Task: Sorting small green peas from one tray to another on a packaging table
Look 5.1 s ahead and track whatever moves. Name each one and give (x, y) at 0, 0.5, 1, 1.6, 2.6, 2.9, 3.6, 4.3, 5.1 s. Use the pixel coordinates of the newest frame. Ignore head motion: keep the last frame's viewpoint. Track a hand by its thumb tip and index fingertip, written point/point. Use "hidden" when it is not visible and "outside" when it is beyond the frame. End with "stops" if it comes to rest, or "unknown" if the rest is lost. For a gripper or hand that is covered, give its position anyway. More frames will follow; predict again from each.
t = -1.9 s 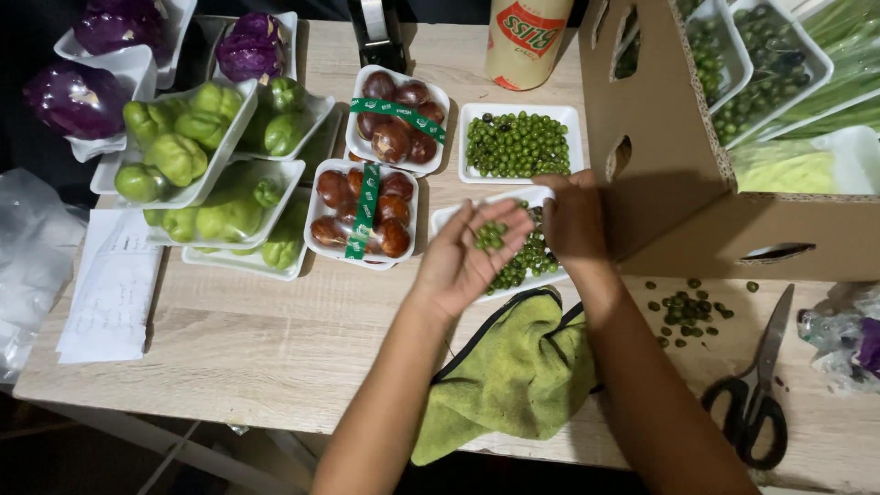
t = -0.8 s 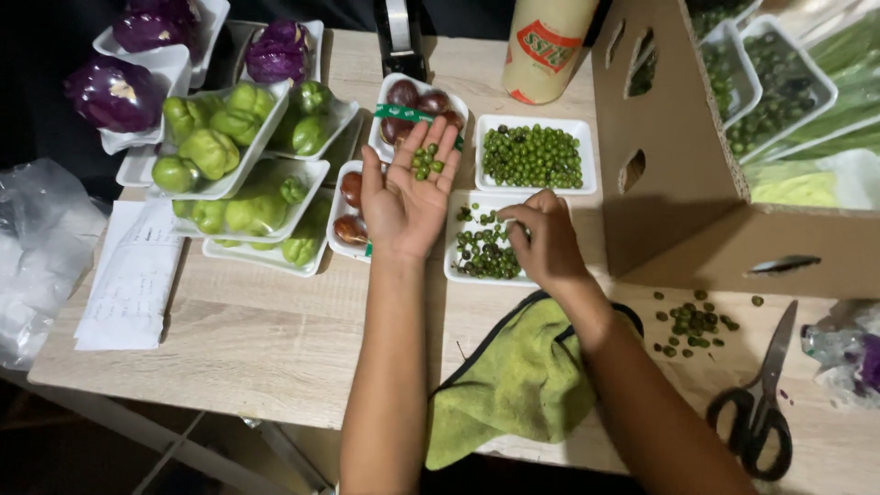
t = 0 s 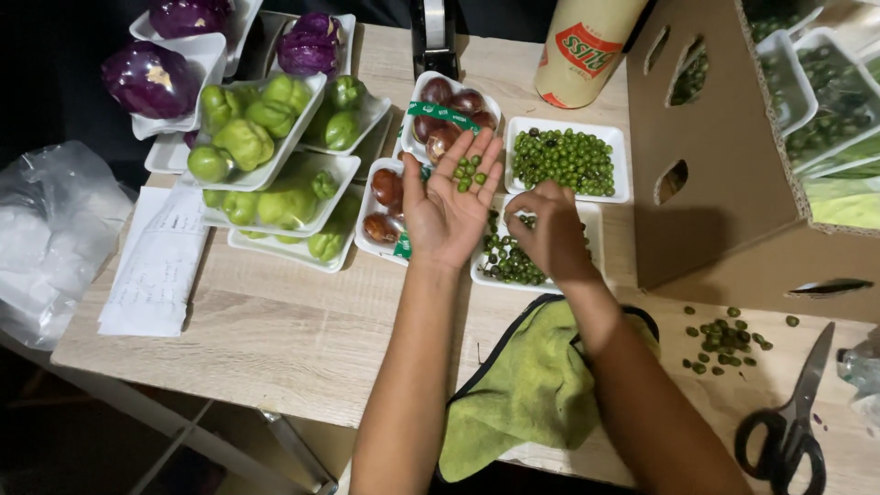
handful of green peas: (469, 173) (470, 175) (466, 174) (473, 176) (518, 199) (486, 184) (470, 179) (471, 179) (506, 198)
left hand: (400, 155)/(471, 132) (403, 154)/(474, 133) (401, 155)/(471, 134) (407, 156)/(477, 134) (470, 166)/(530, 163) (440, 163)/(492, 147) (415, 160)/(473, 141) (418, 161)/(474, 142) (477, 173)/(515, 165)
right hand: (511, 222)/(508, 214) (530, 204)/(522, 204) (518, 225)/(499, 218) (520, 213)/(513, 211) (538, 193)/(537, 182) (574, 180)/(562, 165) (535, 227)/(528, 224) (518, 215)/(519, 204) (536, 195)/(537, 205)

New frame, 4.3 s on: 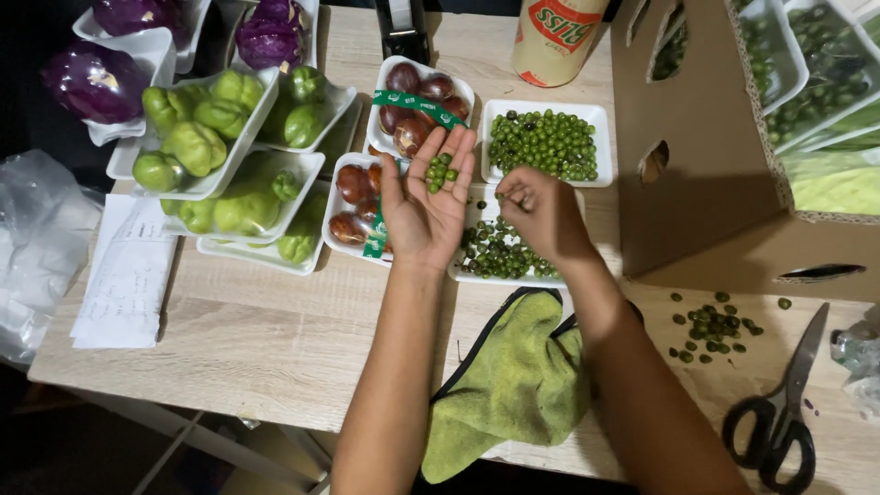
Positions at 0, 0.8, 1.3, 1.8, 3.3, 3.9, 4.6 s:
handful of green peas: (440, 172) (481, 189) (485, 191) (463, 178) stops
left hand: (382, 156)/(442, 131) (448, 164)/(489, 153) (451, 168)/(492, 156) (414, 158)/(463, 139) (420, 158)/(470, 141) stops
right hand: (496, 205)/(497, 193) (510, 185)/(511, 195) (516, 180)/(511, 191) (519, 222)/(511, 222) (528, 191)/(524, 195) (523, 193)/(528, 178) (522, 202)/(517, 187)

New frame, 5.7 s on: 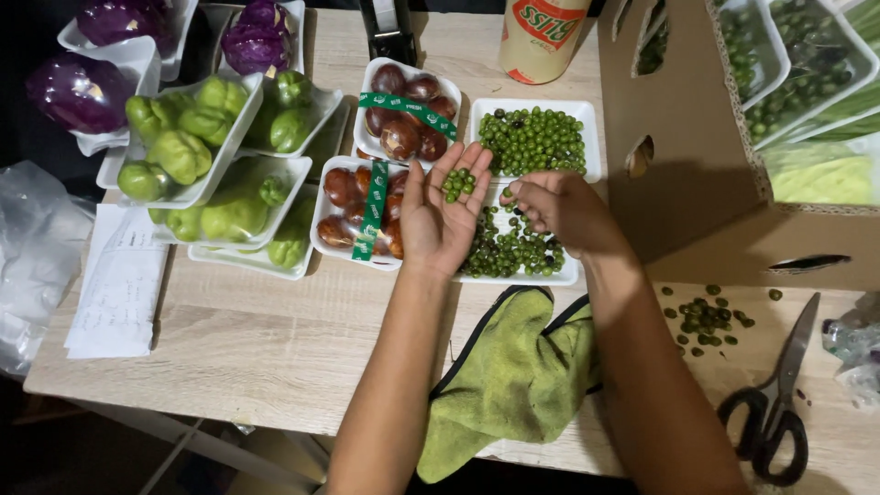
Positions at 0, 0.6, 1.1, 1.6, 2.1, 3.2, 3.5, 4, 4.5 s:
handful of green peas: (458, 184) (487, 204) (460, 188) (459, 188) (467, 191) stops
left hand: (410, 161)/(461, 145) (458, 178)/(496, 172) (421, 164)/(464, 152) (417, 164)/(463, 151) (427, 165)/(473, 153) (427, 165)/(474, 153) (418, 162)/(474, 150) stops
right hand: (517, 189)/(511, 204) (513, 177)/(505, 182) (514, 238)/(508, 234) (510, 227)/(506, 216) (508, 201)/(508, 180) (510, 231)/(505, 232) (516, 247)/(511, 241) (509, 206)/(505, 186) (510, 199)/(510, 178)

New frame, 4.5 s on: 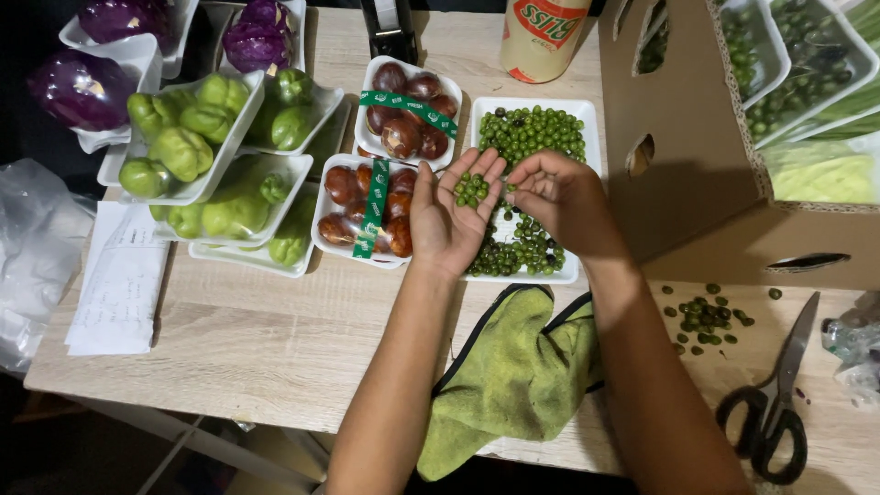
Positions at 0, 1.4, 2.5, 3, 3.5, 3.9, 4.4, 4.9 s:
handful of green peas: (470, 190) (429, 171) stops
left hand: (419, 161)/(476, 150) (375, 155)/(427, 127) stops
right hand: (510, 197)/(510, 177) (496, 237)/(489, 233) (489, 258)/(483, 263) (486, 253)/(469, 267) (470, 261)/(475, 254) (476, 238)/(476, 241) (489, 236)/(489, 233) (490, 249)/(479, 257)

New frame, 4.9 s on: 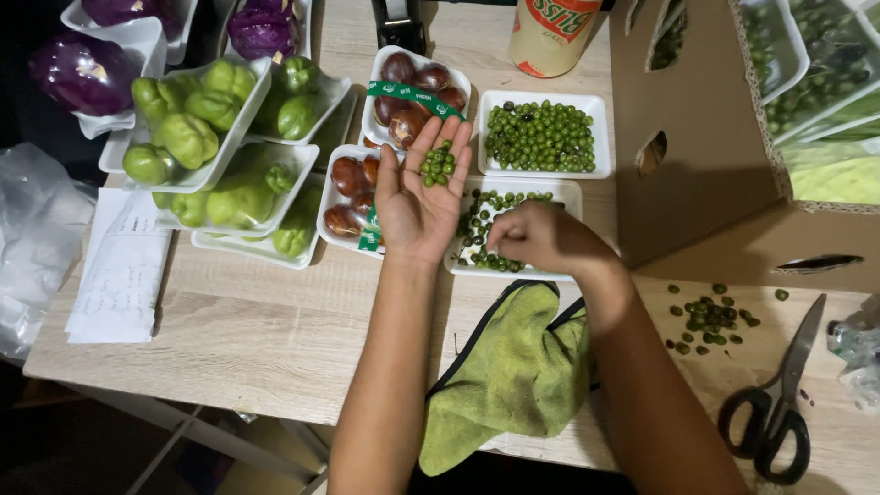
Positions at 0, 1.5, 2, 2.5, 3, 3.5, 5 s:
handful of green peas: (437, 164) (440, 165) (439, 165) (439, 166) (465, 173) stops
left hand: (383, 145)/(438, 121) (386, 146)/(439, 122) (385, 145)/(439, 121) (385, 144)/(440, 121) (414, 148)/(469, 130) (420, 149)/(473, 132) (423, 150)/(474, 135)
right hand: (497, 245)/(485, 252) (523, 254)/(521, 256) (516, 235)/(508, 234) (491, 248)/(476, 247) (526, 234)/(516, 231) (519, 242)/(519, 235) (521, 206)/(505, 200)

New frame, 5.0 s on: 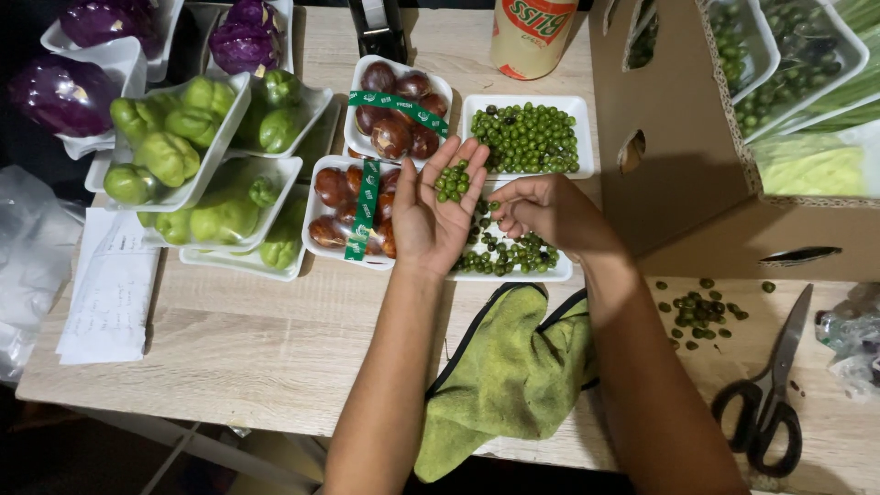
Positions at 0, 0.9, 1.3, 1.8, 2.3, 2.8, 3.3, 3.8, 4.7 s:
left hand: (405, 158)/(455, 140) (411, 159)/(463, 143) (424, 159)/(477, 148) (418, 159)/(468, 149) (415, 158)/(466, 147) (415, 159)/(465, 147) (414, 159)/(465, 147) (404, 156)/(455, 141) (404, 156)/(456, 143)
right hand: (507, 209)/(491, 204) (507, 205)/(504, 195) (521, 176)/(519, 171) (513, 220)/(513, 217) (502, 240)/(504, 237) (514, 216)/(509, 210) (499, 205)/(495, 190) (513, 213)/(510, 206) (508, 215)/(501, 214)

